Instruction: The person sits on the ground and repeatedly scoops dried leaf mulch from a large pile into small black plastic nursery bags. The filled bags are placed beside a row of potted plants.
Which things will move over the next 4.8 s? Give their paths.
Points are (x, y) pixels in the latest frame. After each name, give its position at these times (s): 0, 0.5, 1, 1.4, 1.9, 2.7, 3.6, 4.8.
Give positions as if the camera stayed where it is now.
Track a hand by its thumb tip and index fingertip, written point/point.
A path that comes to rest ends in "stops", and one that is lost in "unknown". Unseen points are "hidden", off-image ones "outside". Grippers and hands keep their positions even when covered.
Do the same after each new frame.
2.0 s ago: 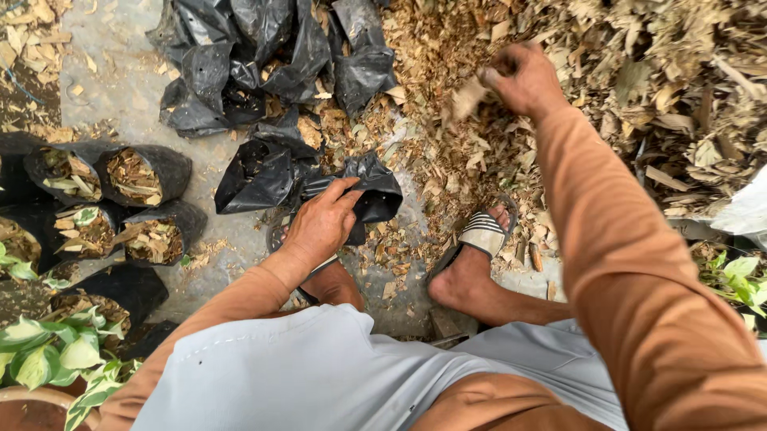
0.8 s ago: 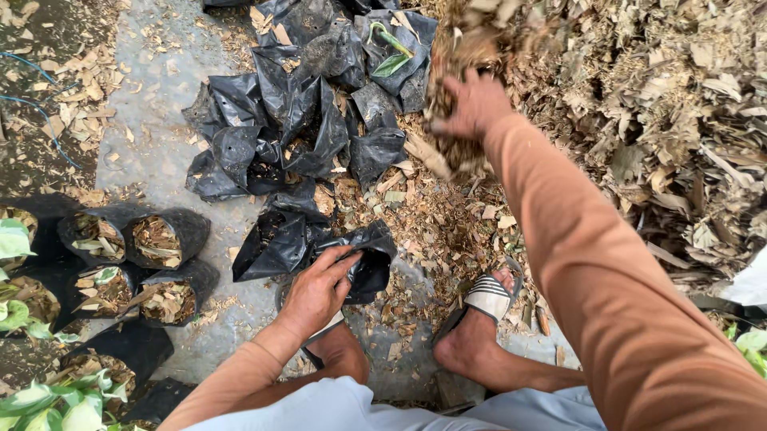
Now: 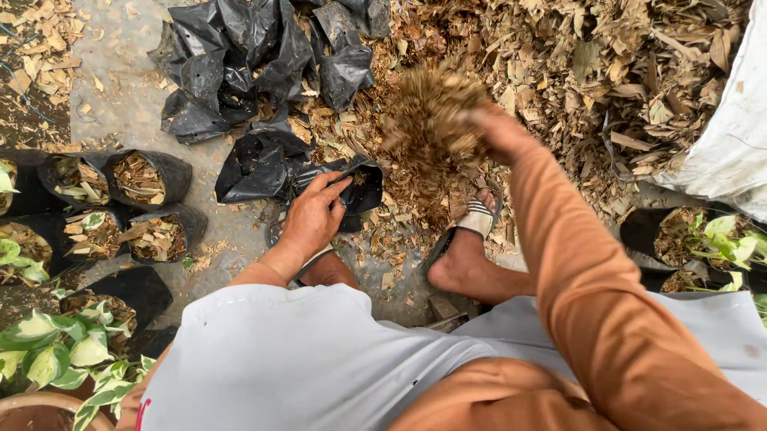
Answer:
black plastic nursery bag: (360, 186) (357, 173) (358, 171) (350, 148) (347, 141) (370, 165) hidden (385, 158)
left hand: (338, 201)/(349, 179) (336, 194)/(344, 171) (336, 188)/(344, 165) (327, 170)/(334, 145) (323, 163)/(329, 137) (355, 178)/(355, 147) (364, 183)/(363, 143) (367, 188)/(373, 147)
right hand: (462, 125)/(455, 113) (418, 116)/(439, 67) (457, 116)/(466, 94) (413, 247)/(381, 244) (413, 215)/(404, 214) (421, 168)/(427, 112) (409, 142)/(397, 135) (396, 193)/(390, 181)

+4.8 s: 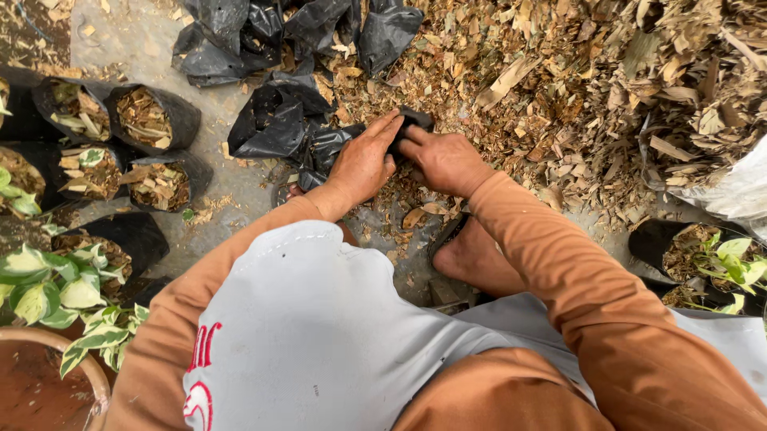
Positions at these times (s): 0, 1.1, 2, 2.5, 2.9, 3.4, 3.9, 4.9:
black plastic nursery bag: (409, 129) (377, 126) (407, 131) (402, 137) (399, 117) (402, 142) (399, 144) (393, 148)
left hand: (385, 160)/(397, 116) (357, 132)/(365, 105) (388, 154)/(391, 111) (392, 160)/(395, 114) (384, 137)/(379, 88) (385, 154)/(384, 118) (384, 157)/(386, 128) (390, 192)/(409, 153)
right hand: (415, 169)/(410, 155) (447, 175)/(442, 144) (403, 156)/(409, 120) (402, 141)/(395, 130) (411, 151)/(431, 109) (457, 201)/(441, 161) (433, 134)/(420, 109) (413, 211)/(401, 176)

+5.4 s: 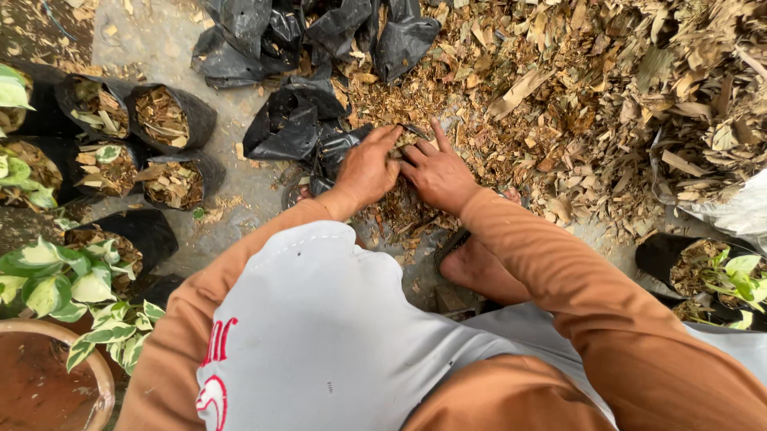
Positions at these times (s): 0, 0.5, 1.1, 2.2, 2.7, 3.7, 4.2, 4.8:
black plastic nursery bag: (406, 142) (425, 139) (424, 159) (415, 156) (411, 156) (413, 160) (408, 159) (411, 150)
left hand: (391, 162)/(396, 129) (404, 156)/(407, 140) (409, 179)/(424, 163) (387, 183)/(395, 149) (386, 172)/(388, 141) (390, 176)/(394, 144) (389, 172)/(392, 150) (391, 164)/(401, 151)
right hand: (413, 179)/(403, 167) (447, 169)/(438, 146) (428, 207)/(419, 181) (406, 107)/(425, 70) (457, 164)/(469, 132) (436, 166)/(432, 133) (430, 179)/(416, 163) (411, 182)/(402, 152)

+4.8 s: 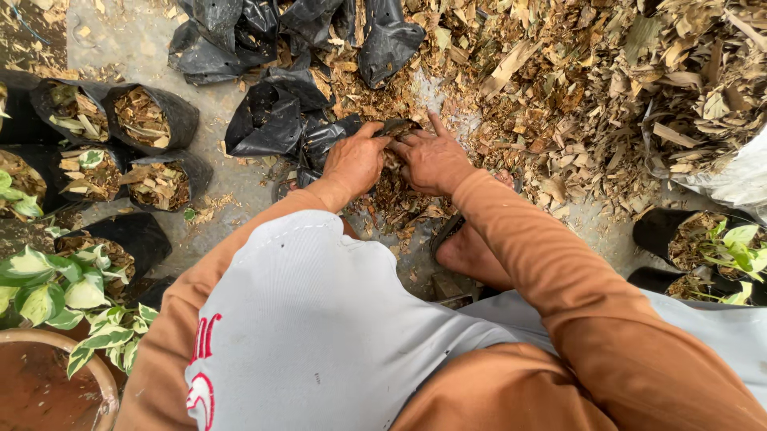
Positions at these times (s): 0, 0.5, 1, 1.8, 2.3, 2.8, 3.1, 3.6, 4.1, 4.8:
black plastic nursery bag: (397, 135) (394, 139) (398, 144) (205, 32) (94, 43) stops
black plastic nursery bag: (265, 121) (265, 121) (265, 121) (265, 121) (265, 121) (267, 121) (235, 121) (291, 133) (299, 137) (350, 155)
crumpled black plastic bag: (322, 140) (322, 140) (322, 140) (322, 140) (322, 140) (322, 140) (320, 160) (379, 148) (579, 190) (619, 206)
left hand: (379, 152)/(389, 139) (387, 153)/(390, 138) (376, 148)/(384, 145) (186, 66)/(179, 34) (82, 44)/(57, 20) (260, 139)/(247, 117) (214, 130)/(208, 116) (364, 168)/(370, 147) (301, 170)/(298, 139) (334, 139)/(338, 151)
right hand: (402, 169)/(391, 139) (406, 161)/(408, 153) (408, 185)/(398, 159) (443, 137)/(437, 122) (431, 178)/(426, 164) (368, 201)/(373, 155) (348, 174)/(331, 133) (373, 178)/(391, 111) (588, 190)/(602, 155) (370, 193)/(373, 159)

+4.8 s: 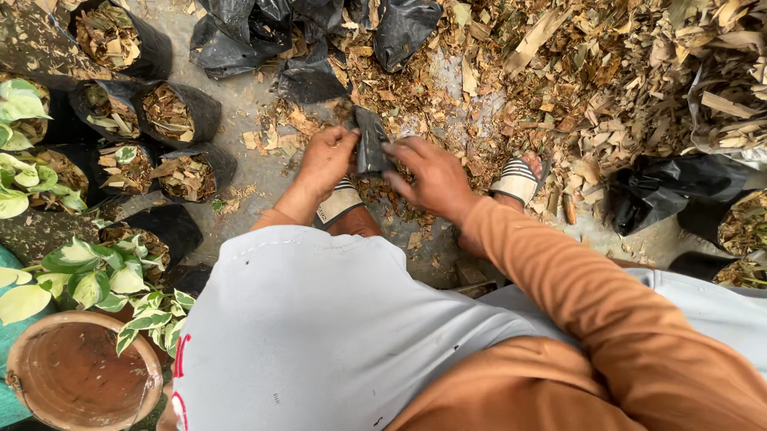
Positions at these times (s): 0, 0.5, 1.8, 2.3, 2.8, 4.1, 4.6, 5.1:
black plastic nursery bag: (369, 141) (400, 142) (369, 125) (368, 144) (358, 155) (367, 147) (355, 181) (362, 160)
left hand: (353, 126)/(358, 138) (367, 152)/(366, 130) (358, 141)/(364, 130) (355, 164)/(358, 145) (344, 178)/(348, 161) (343, 171)/(349, 156) (334, 208)/(339, 191) (340, 186)/(345, 171)
right hand: (390, 179)/(392, 145) (417, 143)/(413, 142) (472, 191)/(485, 191) (507, 63)/(543, 10) outside unknown

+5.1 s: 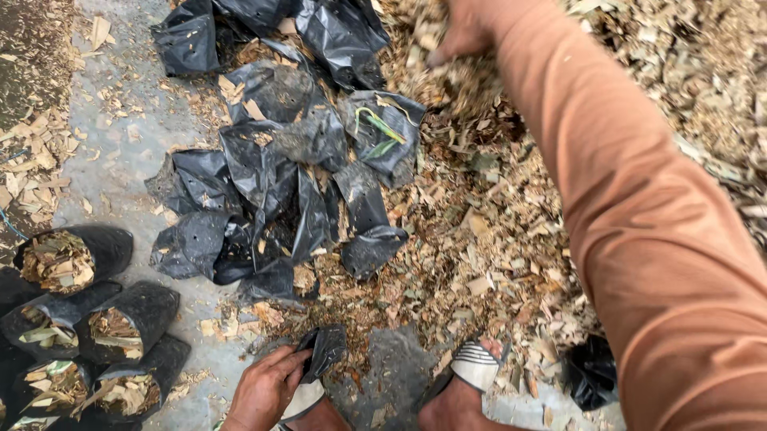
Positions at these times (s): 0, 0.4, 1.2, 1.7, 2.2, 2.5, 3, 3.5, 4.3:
black plastic nursery bag: (324, 350) (322, 351) (337, 311) (354, 297) (357, 322) (357, 320) (368, 335) (362, 330) hidden
left hand: (299, 371)/(305, 353) (303, 374)/(305, 358) (332, 338)/(338, 312) (358, 340)/(360, 315) (350, 346)/(346, 317) (351, 350)/(346, 306) (353, 360)/(352, 321) (337, 347)/(344, 314) (345, 346)/(346, 310)
right hand: (429, 78)/(439, 18) (421, 237)/(422, 170) (442, 320)/(415, 284) (405, 331)/(405, 312) (373, 346)/(367, 310) (380, 368)/(362, 334) (413, 351)/(403, 305) (419, 309)/(427, 271) (392, 361)/(375, 317)

